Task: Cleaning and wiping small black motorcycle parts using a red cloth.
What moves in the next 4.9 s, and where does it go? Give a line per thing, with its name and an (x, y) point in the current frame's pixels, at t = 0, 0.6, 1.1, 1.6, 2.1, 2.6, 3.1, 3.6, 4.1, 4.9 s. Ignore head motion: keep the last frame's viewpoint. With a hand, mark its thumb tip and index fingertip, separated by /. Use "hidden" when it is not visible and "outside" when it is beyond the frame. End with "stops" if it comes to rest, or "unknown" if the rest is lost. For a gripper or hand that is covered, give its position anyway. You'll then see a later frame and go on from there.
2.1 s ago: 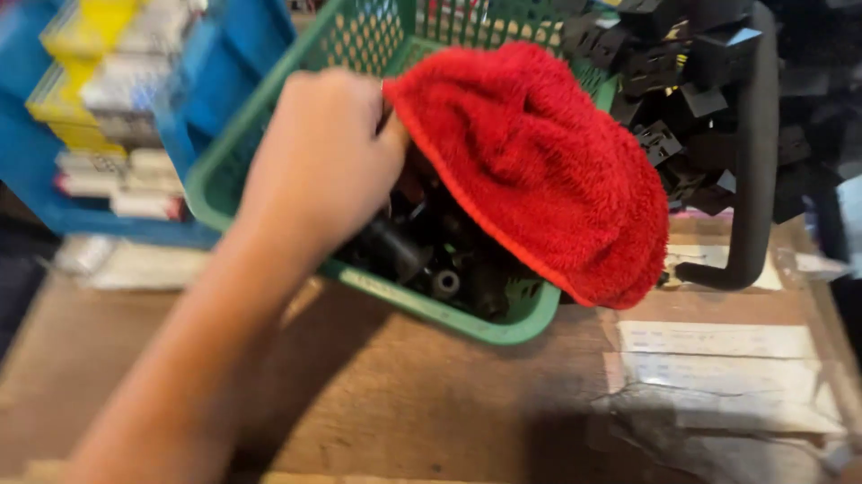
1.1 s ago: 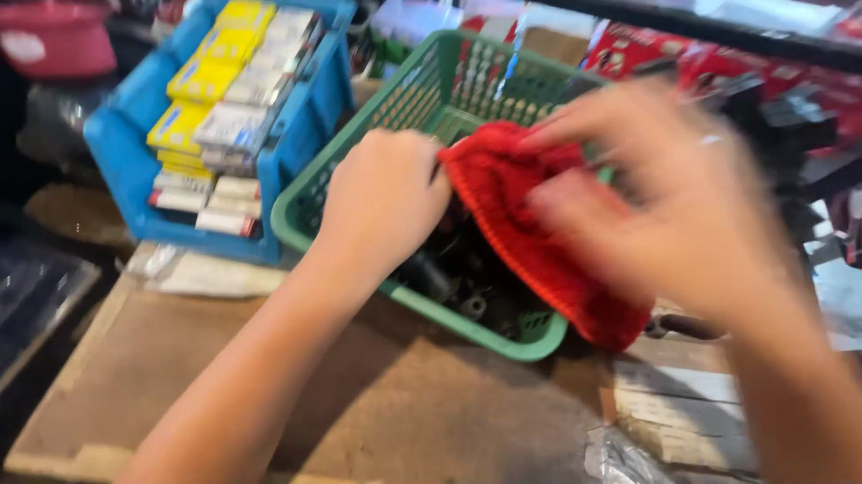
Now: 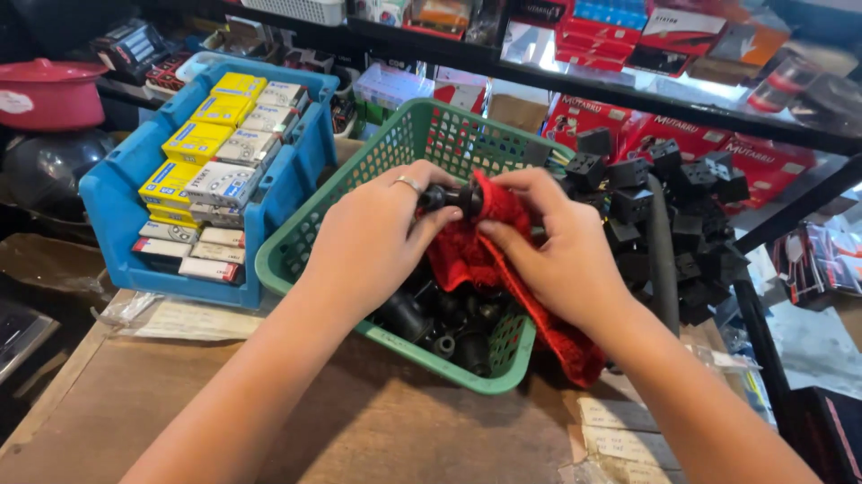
red cloth: (496, 255) (513, 273) (501, 269) (504, 272) (512, 265) (498, 265) (535, 251) (533, 280) (508, 266) (507, 248)
black spark plug cap: (455, 199) (456, 206) (450, 207) (451, 203) (459, 207) (464, 209) (476, 200) (472, 234) (456, 201) (488, 195)
left hand: (457, 215)/(448, 195) (459, 213)/(431, 204) (446, 183)/(415, 199) (451, 195)/(413, 205) (446, 182)/(420, 237) (454, 179)/(444, 206) (455, 195)/(457, 210) (460, 201)/(453, 270) (461, 188)/(440, 228) (451, 252)/(467, 211)
right hand: (486, 223)/(494, 188) (483, 239)/(471, 192) (483, 222)/(472, 208) (476, 233)/(463, 194) (494, 212)/(472, 185) (482, 224)/(466, 188) (564, 161)/(533, 202) (505, 203)/(501, 225) (490, 208)/(488, 231) (457, 271)/(487, 222)

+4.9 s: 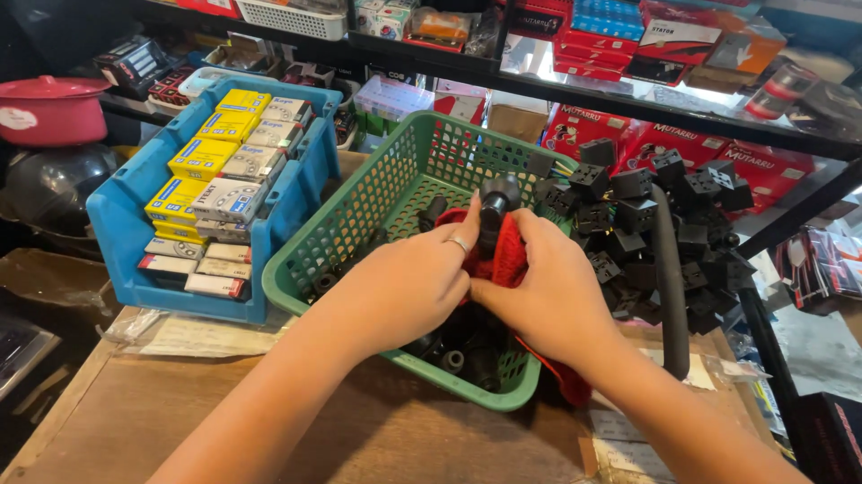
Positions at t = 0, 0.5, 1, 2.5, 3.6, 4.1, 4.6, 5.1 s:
red cloth: (512, 262) (521, 291) (539, 268) (524, 274) (762, 463) (716, 428) (685, 443) (704, 293)
black spark plug cap: (494, 210) (462, 224) (466, 229) (482, 214) (687, 406) (604, 346) (583, 371) (570, 366)
left hand: (458, 266)/(473, 225) (447, 239)/(456, 198) (490, 257)/(442, 232) (459, 219)/(468, 186) (457, 203)/(457, 258) (480, 231)/(433, 265) (473, 241)/(445, 253) (464, 305)/(490, 250)
right hand: (462, 285)/(492, 236) (493, 250)/(481, 231) (548, 188)/(547, 181) (541, 192)/(501, 187) (752, 436)/(694, 382) (645, 370)/(641, 350) (624, 384)/(622, 351) (763, 159)/(775, 178)

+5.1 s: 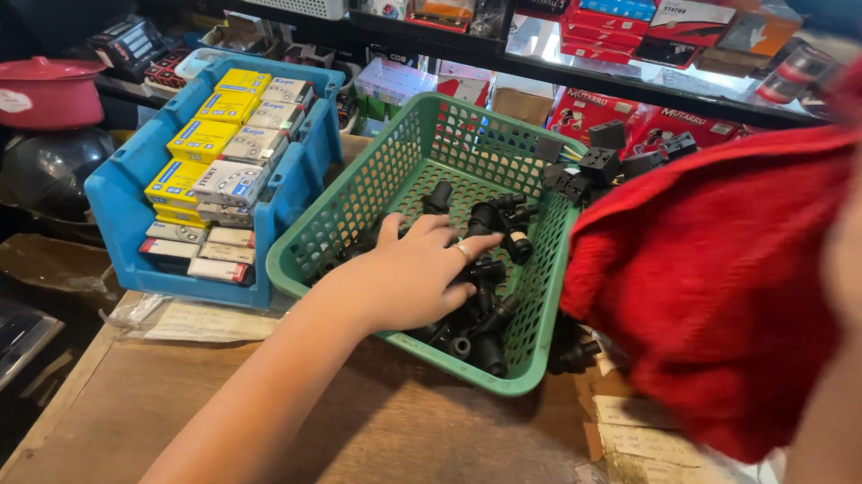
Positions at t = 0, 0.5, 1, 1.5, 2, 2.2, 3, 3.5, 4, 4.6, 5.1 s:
red cloth: (714, 282) (594, 358) (627, 275) (574, 345) (583, 358) (581, 358) (582, 342) (582, 318) (585, 264) (576, 315) (580, 317)
black spark plug cap: hidden hidden hidden hidden hidden hidden (502, 207) (496, 177) (508, 173) (507, 186) (513, 191)
left hand: (471, 292)/(498, 238) (470, 285)/(498, 245) (456, 279)/(513, 235) (462, 275)/(495, 230) (447, 266)/(497, 207) (450, 240)/(473, 183) (473, 196)/(487, 227) (453, 174)/(468, 193) (463, 173)/(475, 197) (466, 183)/(483, 197) (469, 181)/(481, 194)
right hand: (778, 146)/(790, 166) (557, 298)/(615, 208) (637, 161)/(631, 132) (501, 209)/(483, 209) (493, 289)/(504, 254) (488, 280)/(508, 258) (523, 233)/(524, 195) (572, 196)/(548, 192) (627, 167)/(609, 176) (577, 186)/(529, 167) (573, 189)/(541, 174)

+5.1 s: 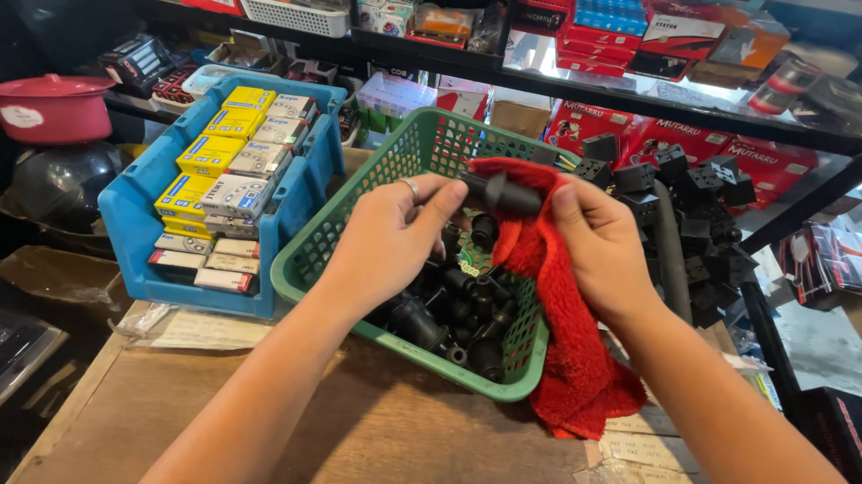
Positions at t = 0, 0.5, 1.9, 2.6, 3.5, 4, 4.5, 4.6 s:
red cloth: (568, 316) (565, 328) hidden (822, 362) (559, 380) (575, 374) (564, 359) (563, 360)
black spark plug cap: (501, 195) (493, 204) hidden (746, 214) (478, 220) (503, 224) (492, 204) (493, 210)
left hand: (458, 186)/(470, 198) (477, 211)/(476, 224) (472, 224)/(473, 245) (501, 264)/(497, 260) (462, 200)/(457, 240) (485, 224)/(474, 244) (463, 200)/(461, 234) (463, 200)/(461, 242)
right hand: (559, 192)/(528, 177) (549, 205)/(503, 164) unknown

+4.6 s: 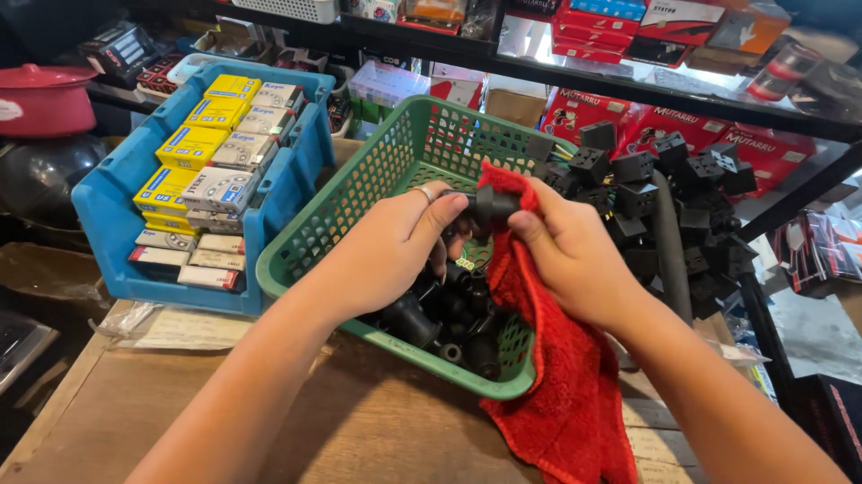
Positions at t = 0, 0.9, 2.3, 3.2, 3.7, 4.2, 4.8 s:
red cloth: (559, 356) (561, 377) (554, 383) (557, 376) (562, 369) (568, 360) (562, 370)
black spark plug cap: (489, 206) (477, 221) (473, 217) (472, 227) (481, 220) (485, 221) (474, 206)
left hand: (458, 196)/(457, 239) (466, 212)/(457, 241) (456, 189)/(453, 260) (472, 220)/(470, 240) (472, 207)/(457, 245) (474, 229)/(469, 171) (474, 225)/(468, 204)
right hand: (515, 212)/(495, 190) (492, 230)/(477, 204) (487, 242)/(481, 210) (490, 237)/(461, 182) (504, 213)/(478, 188) (502, 229)/(481, 190) (484, 233)/(460, 216)

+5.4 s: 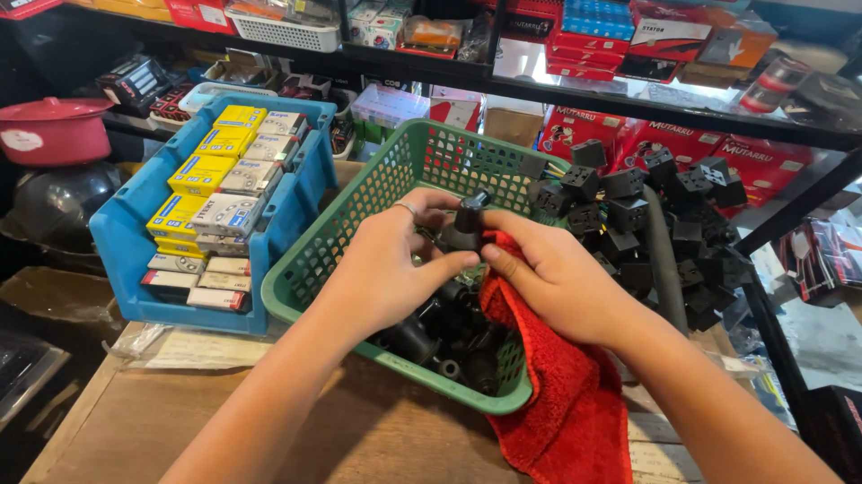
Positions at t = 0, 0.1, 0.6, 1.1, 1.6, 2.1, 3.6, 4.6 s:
red cloth: (566, 383) (564, 384) (557, 374) (559, 382) (559, 371) (561, 368) (561, 348) (562, 386)
black spark plug cap: (465, 225) (461, 218) (462, 236) (487, 254) (494, 240) (492, 235) (454, 221) (471, 231)
left hand: (468, 256)/(460, 210) (468, 248)/(460, 214) (465, 267)/(454, 233) (489, 301)/(475, 253) (490, 280)/(458, 275) (492, 281)/(468, 277) (471, 245)/(447, 228) (462, 255)/(483, 219)
right hand: (485, 249)/(468, 227) (491, 248)/(477, 208) (497, 226)/(478, 229) (489, 262)/(472, 242) (503, 236)/(480, 225) (506, 231)/(510, 246) (553, 186)/(507, 196) (481, 257)/(476, 264)

